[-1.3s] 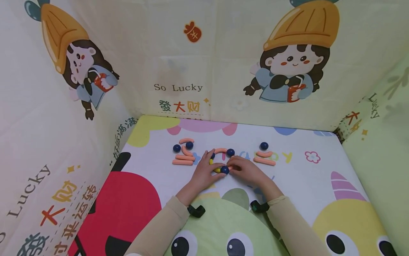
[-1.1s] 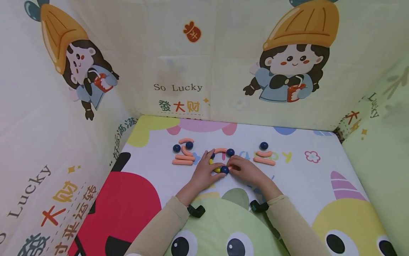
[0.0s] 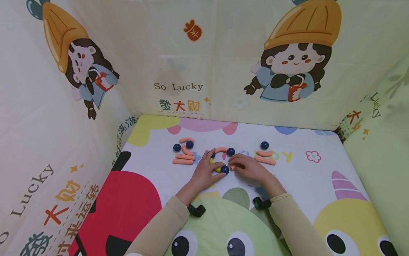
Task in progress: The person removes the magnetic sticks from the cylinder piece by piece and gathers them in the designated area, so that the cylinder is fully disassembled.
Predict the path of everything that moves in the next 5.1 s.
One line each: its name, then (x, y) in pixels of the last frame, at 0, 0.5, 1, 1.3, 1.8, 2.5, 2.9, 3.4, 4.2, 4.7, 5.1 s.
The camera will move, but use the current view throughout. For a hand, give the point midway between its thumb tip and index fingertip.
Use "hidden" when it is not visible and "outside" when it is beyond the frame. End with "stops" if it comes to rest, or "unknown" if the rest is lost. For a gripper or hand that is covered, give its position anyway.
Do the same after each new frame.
curved pink magnetic stick: (233, 167) (233, 167) (232, 166) (233, 165) (235, 165) (247, 166) (260, 166) (264, 167) hidden hidden (268, 167)
right hand: (231, 168) (231, 168) (230, 169) (231, 168) (233, 167) (246, 168) (258, 166) (263, 169) (260, 163) (237, 154) (228, 153)

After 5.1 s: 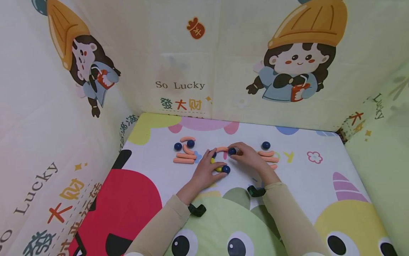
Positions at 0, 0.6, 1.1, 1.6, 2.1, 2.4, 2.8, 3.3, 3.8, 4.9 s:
dark blue magnetic ball: (232, 151) (232, 152) (232, 152) (237, 151) (248, 147) (258, 143) (273, 141) (276, 144) (275, 145) hidden
right hand: (230, 153) (228, 153) (229, 154) (233, 152) (246, 147) (256, 143) (272, 140) (277, 142) (275, 144) (255, 140)

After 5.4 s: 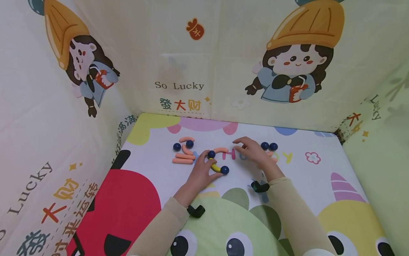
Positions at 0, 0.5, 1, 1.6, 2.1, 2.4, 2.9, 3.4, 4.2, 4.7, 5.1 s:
curved pink magnetic stick: (220, 149) (220, 150) (220, 149) (219, 150) (219, 150) (221, 151) (236, 148) (264, 150) (283, 156) stops
right hand: (234, 146) (223, 149) (216, 150) (214, 151) (216, 151) (219, 152) (235, 150) (264, 151) (283, 155) (284, 157) (284, 153)

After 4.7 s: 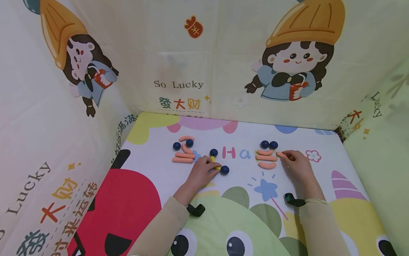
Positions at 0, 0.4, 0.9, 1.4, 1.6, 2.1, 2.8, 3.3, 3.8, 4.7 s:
dark blue magnetic ball: (213, 152) (219, 151) (219, 151) (220, 151) (219, 151) (220, 151) (220, 151) (226, 149) (238, 146) (281, 145)
right hand: (284, 155) (285, 151) (256, 146) (228, 148) (223, 149) (217, 151) (218, 152) (223, 150) (236, 146) (273, 143)

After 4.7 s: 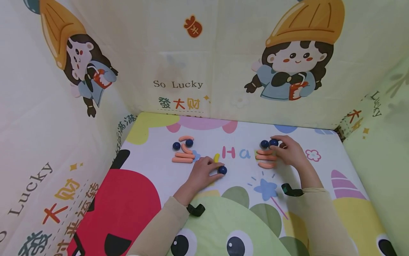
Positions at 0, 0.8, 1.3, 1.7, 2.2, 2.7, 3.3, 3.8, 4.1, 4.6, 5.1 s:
curved yellow magnetic stick: (216, 159) (217, 158) (218, 157) (218, 157) (217, 157) (218, 157) (218, 157) (218, 157) (218, 157) (220, 157) (226, 156)
right hand: (272, 142) (282, 146) (282, 147) (282, 146) (274, 143) (241, 149) (222, 153) (218, 156) (218, 156) (219, 158) (226, 157)

